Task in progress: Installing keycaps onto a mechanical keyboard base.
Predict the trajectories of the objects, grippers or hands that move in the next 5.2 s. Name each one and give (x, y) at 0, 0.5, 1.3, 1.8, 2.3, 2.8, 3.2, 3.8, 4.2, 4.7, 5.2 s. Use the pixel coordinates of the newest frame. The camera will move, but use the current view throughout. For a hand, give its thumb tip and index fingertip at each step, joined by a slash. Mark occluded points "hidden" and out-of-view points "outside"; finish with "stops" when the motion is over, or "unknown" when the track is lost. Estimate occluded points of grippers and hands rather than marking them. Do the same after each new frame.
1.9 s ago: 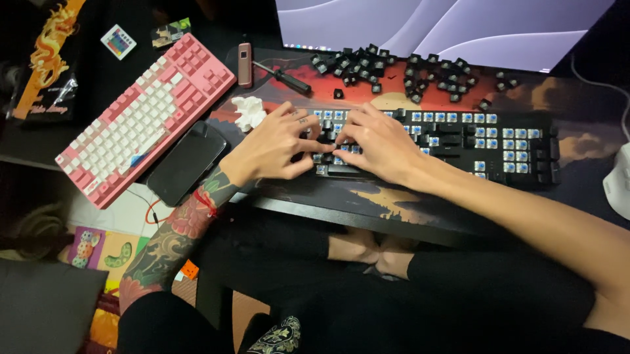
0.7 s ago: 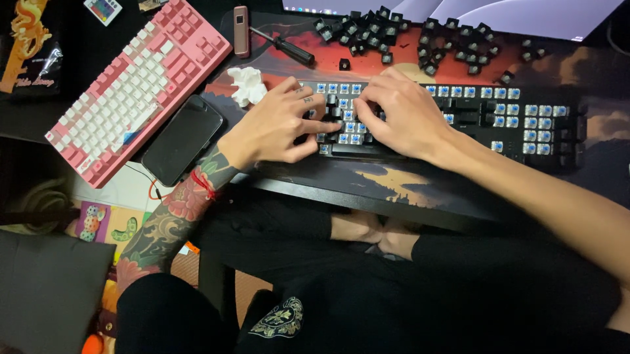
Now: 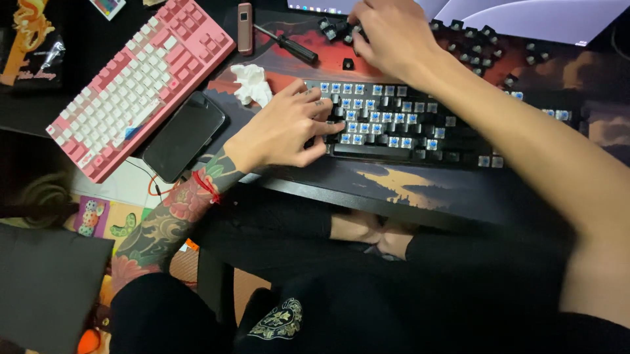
black keycap: hidden (342, 29) (324, 104) (328, 100) (322, 100) hidden hidden hidden hidden hidden hidden
black keycap: hidden hidden hidden hidden hidden hidden (323, 24) (368, 79) (381, 91) (334, 139) (332, 134)
left hand: (321, 142)/(339, 125) (323, 97)/(330, 97) (282, 67)/(276, 64) (267, 96)/(269, 76) (282, 91)/(273, 79) (278, 91)/(272, 80) (274, 85)/(272, 74) (276, 88)/(281, 74) (283, 85)/(284, 75) (292, 74)/(292, 67) (301, 81)/(300, 81)
right hand: (358, 32)/(358, 21) (339, 31)/(345, 17) (322, 114)/(319, 102) (321, 118)/(324, 110) (322, 115)/(327, 110) (332, 39)/(328, 26) (333, 31)/(324, 11) (386, 85)/(360, 67) (372, 116)/(371, 90) (336, 148)/(328, 130) (327, 141)/(328, 137)

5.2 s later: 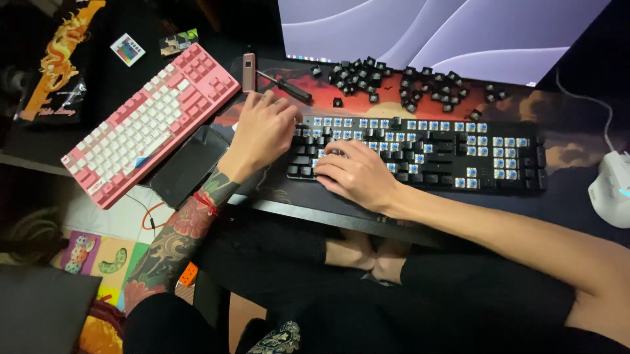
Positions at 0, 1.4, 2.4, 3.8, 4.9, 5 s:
left hand: (292, 121)/(292, 121) (295, 123)/(295, 125) (295, 120)/(296, 125) (298, 127)/(302, 128) (307, 132)/(305, 129) (307, 133)/(305, 130)

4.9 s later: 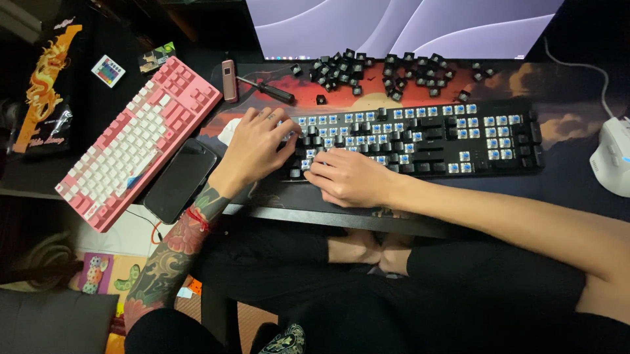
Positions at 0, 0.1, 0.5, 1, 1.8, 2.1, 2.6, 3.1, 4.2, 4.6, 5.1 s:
black keycap: hidden hidden hidden hidden hidden hidden hidden hidden (417, 70) (354, 117) (544, 109)
left hand: (294, 136)/(291, 134) (294, 137)/(291, 135) (295, 137)/(292, 135) (296, 136)/(292, 135) (295, 137)/(295, 134) (296, 137)/(295, 134) (297, 136)/(295, 133) (317, 158)/(305, 114) (316, 182)/(300, 103) (316, 185)/(305, 110) (319, 181)/(317, 110)
right hand: (316, 182)/(313, 176) (316, 182)/(312, 176) (317, 182)/(313, 176) (318, 181)/(313, 175) (320, 180)/(314, 173) (320, 180)/(314, 173) (339, 136)/(333, 133) (461, 94)/(490, 77) (428, 84)/(419, 63) (362, 122)/(352, 110) (539, 119)/(541, 102)

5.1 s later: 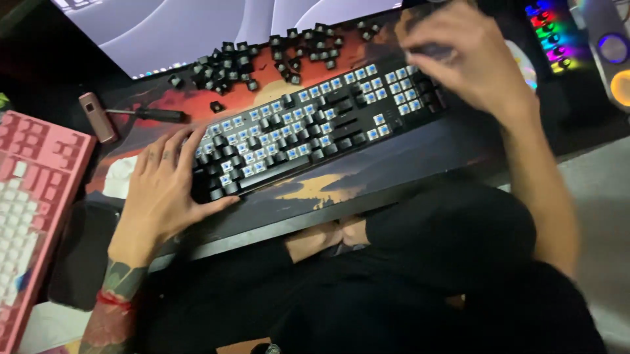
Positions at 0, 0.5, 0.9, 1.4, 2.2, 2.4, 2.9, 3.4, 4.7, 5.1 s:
black keycap: (413, 51) (403, 91) (397, 93) (397, 91) hidden hidden hidden hidden hidden hidden
black keycap: hidden hidden hidden hidden hidden hidden hidden (305, 48) (280, 91) (289, 92)
left hand: (236, 197)/(197, 125) (235, 195)/(198, 125) (232, 197)/(195, 132) (233, 194)/(196, 134) (229, 194)/(194, 133) (229, 194)/(195, 135) (229, 209)/(194, 133) (235, 203)/(187, 130) (227, 205)/(189, 130) (226, 206)/(189, 131)
right hand: (413, 61)/(408, 45) (412, 97)/(406, 83) (406, 102)/(400, 87) (411, 100)/(403, 91) (402, 103)/(403, 99) (396, 95)/(403, 95) (322, 60)/(318, 33) (314, 57)/(306, 44) (300, 91)/(272, 78) (310, 96)/(279, 80)

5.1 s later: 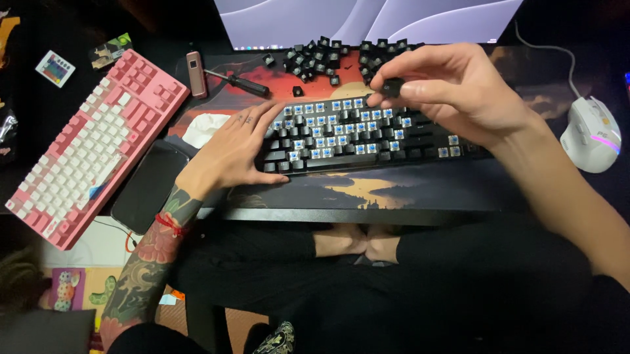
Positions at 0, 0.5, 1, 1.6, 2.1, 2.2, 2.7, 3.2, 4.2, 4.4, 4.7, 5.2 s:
black keycap: (393, 88) (524, 100) (509, 119) (506, 119) (508, 118) (510, 118) (515, 114) (515, 111) hidden hidden hidden hidden
left hand: (285, 178)/(280, 102) (293, 174)/(293, 98) (292, 178)/(291, 104) (291, 177)/(289, 105) (290, 177)/(290, 105) (292, 178)/(289, 103) (289, 176)/(290, 103) (289, 177)/(286, 103) (287, 180)/(275, 96) stops
right hand: (410, 96)/(388, 75) (521, 113)/(528, 88) (509, 136)/(514, 111) (512, 134)/(510, 111) (512, 136)/(510, 119) (516, 134)/(512, 124) (512, 131)/(514, 124) (510, 137)/(516, 133) (388, 53)/(376, 25) (368, 53)/(365, 31) (352, 49)/(357, 33) (348, 59)/(351, 49)

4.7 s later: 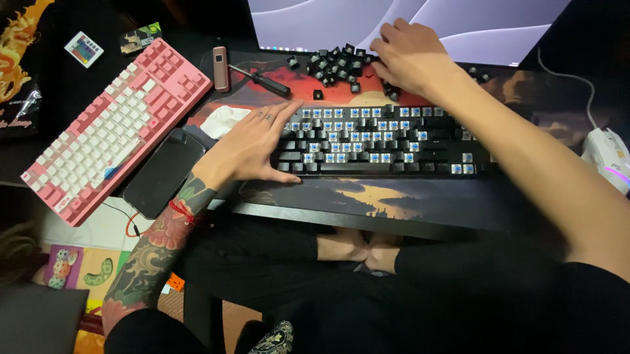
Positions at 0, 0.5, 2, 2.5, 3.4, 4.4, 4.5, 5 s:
black keycap: hidden hidden hidden (379, 83) (412, 99) (422, 110) stops
right hand: (376, 60)/(382, 46) (371, 69)/(375, 61) (383, 56)/(388, 51) (377, 99)/(389, 83) (420, 102)/(417, 90) (434, 115)/(431, 104) (433, 115)/(431, 106) (438, 113)/(434, 101)

